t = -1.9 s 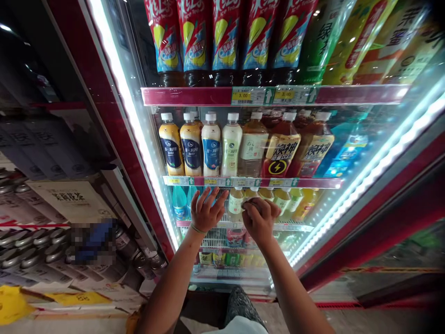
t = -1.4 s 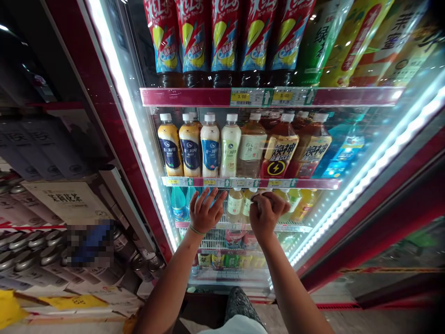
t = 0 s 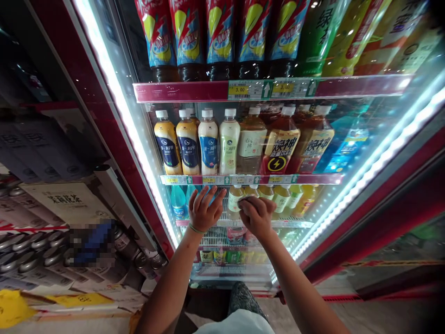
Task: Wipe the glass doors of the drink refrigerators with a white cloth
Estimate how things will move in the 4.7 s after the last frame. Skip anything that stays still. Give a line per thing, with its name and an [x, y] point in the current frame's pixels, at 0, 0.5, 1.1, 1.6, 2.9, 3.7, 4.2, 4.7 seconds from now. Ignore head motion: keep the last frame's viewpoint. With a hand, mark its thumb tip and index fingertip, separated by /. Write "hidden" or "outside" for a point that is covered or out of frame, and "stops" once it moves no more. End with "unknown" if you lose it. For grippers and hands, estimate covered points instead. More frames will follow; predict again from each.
white cloth: [243, 203] [257, 199] [248, 203] [249, 198] [221, 203] [219, 200] [217, 197] [211, 193]
left hand: [219, 202]/[225, 192] [219, 201]/[225, 191] [221, 199]/[220, 190] [203, 195]/[191, 194] [191, 201]/[187, 190] stops
right hand: [242, 203]/[239, 200] [255, 198]/[253, 193] [248, 199]/[243, 195] [248, 199]/[246, 192] [219, 202]/[216, 199] [216, 199]/[213, 197] [218, 199]/[214, 196] [217, 199]/[210, 193]

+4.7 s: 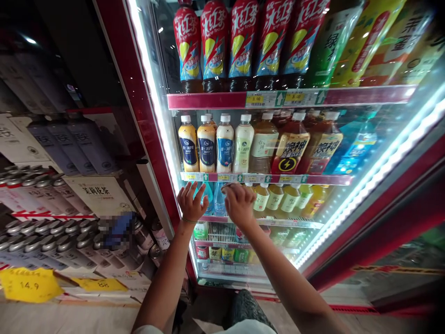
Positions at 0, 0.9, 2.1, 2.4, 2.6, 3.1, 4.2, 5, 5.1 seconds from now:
white cloth: [227, 189] [239, 193] [370, 196] [320, 195] [268, 195] [223, 182] [206, 200] [225, 198] [241, 206]
left hand: [205, 197]/[204, 187] [205, 196]/[201, 188] [288, 210]/[299, 195] [248, 207]/[251, 192] [220, 205]/[220, 190] [188, 208]/[194, 194] [173, 197]/[180, 191] [199, 204]/[204, 194] [202, 205]/[208, 196]
right hand: [232, 194]/[226, 189] [243, 206]/[231, 196] [336, 205]/[367, 193] [298, 203]/[322, 191] [252, 204]/[267, 192] [209, 197]/[207, 182] [201, 210]/[194, 200] [220, 209]/[215, 196] [232, 216]/[227, 204]

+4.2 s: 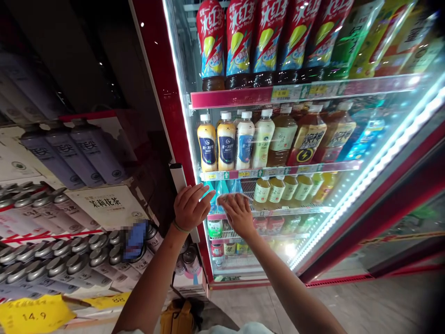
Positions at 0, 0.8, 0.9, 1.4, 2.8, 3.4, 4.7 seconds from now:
white cloth: [229, 198] [248, 194] [263, 200] [279, 183] [301, 187] [261, 188] [368, 180]
left hand: [207, 199]/[217, 192] [231, 202]/[239, 192] [233, 203]/[240, 193] [263, 197]/[275, 187] [256, 201]/[263, 186] [242, 202]/[242, 187] [298, 199]/[305, 184]
right hand: [225, 209]/[218, 199] [244, 205]/[238, 193] [255, 210]/[249, 199] [272, 197]/[268, 186] [287, 197]/[299, 183] [253, 202]/[249, 191] [331, 191]/[362, 178]

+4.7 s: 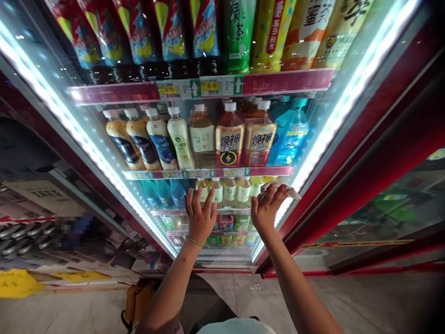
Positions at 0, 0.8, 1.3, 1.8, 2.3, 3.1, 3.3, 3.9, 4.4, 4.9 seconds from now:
white cloth: [282, 189] [174, 184] [148, 192] [136, 207] [182, 195] [264, 169] [242, 183] [290, 178] [289, 171] [318, 176]
left hand: [213, 204]/[213, 190] [146, 206]/[139, 192] [120, 215]/[114, 201] [109, 223]/[103, 210] [146, 216]/[142, 204] [196, 201]/[194, 188] [208, 197]/[211, 185] [230, 195]/[236, 186] stops
right hand: [253, 197]/[273, 187] [161, 198]/[154, 187] [146, 207]/[130, 197] [144, 217]/[125, 210] [182, 209]/[172, 198] [242, 187]/[250, 172] [237, 194]/[233, 183] [287, 183]/[297, 171] [278, 180]/[282, 169] [289, 190]/[306, 177]

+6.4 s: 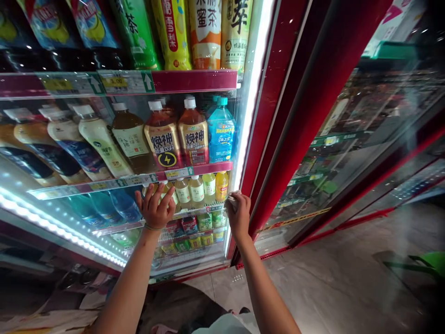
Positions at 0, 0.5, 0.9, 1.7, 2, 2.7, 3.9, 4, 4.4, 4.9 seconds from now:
white cloth: [232, 199] [231, 183] [240, 171] [236, 170] [221, 174] [217, 173] [238, 133] [268, 110] [269, 93] [255, 81]
left hand: [170, 198]/[174, 189] [170, 198]/[172, 190] [170, 198]/[173, 190] [170, 197]/[173, 190] [169, 197]/[174, 190] [169, 197]/[174, 189] [184, 177]/[183, 159] [181, 177]/[180, 160] [175, 178]/[169, 159] [169, 185]/[163, 167]
right hand: [231, 200]/[234, 191] [231, 193]/[229, 183] [229, 187]/[231, 173] [224, 186]/[223, 172] [217, 189]/[211, 177] [214, 186]/[208, 175] [230, 150]/[223, 129] [245, 139]/[251, 111] [250, 125]/[256, 91] [241, 114]/[233, 85]

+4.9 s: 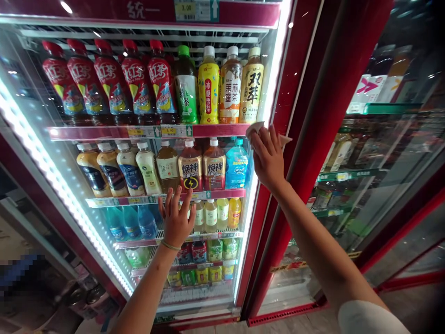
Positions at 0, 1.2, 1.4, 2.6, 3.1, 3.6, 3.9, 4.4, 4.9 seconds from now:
white cloth: [264, 134] [235, 206] [243, 123] hidden [172, 118] [159, 195] [144, 135] [130, 193] [124, 229]
left hand: [192, 205]/[192, 190] [205, 206]/[207, 192] [197, 203]/[197, 189] [161, 217]/[163, 203] [138, 200]/[135, 187] [128, 210]/[123, 197] [121, 209]/[115, 195] [101, 213]/[95, 199] [91, 225]/[82, 210]
right hand: [254, 154]/[248, 136] [238, 211]/[221, 213] [234, 148]/[223, 129] unknown

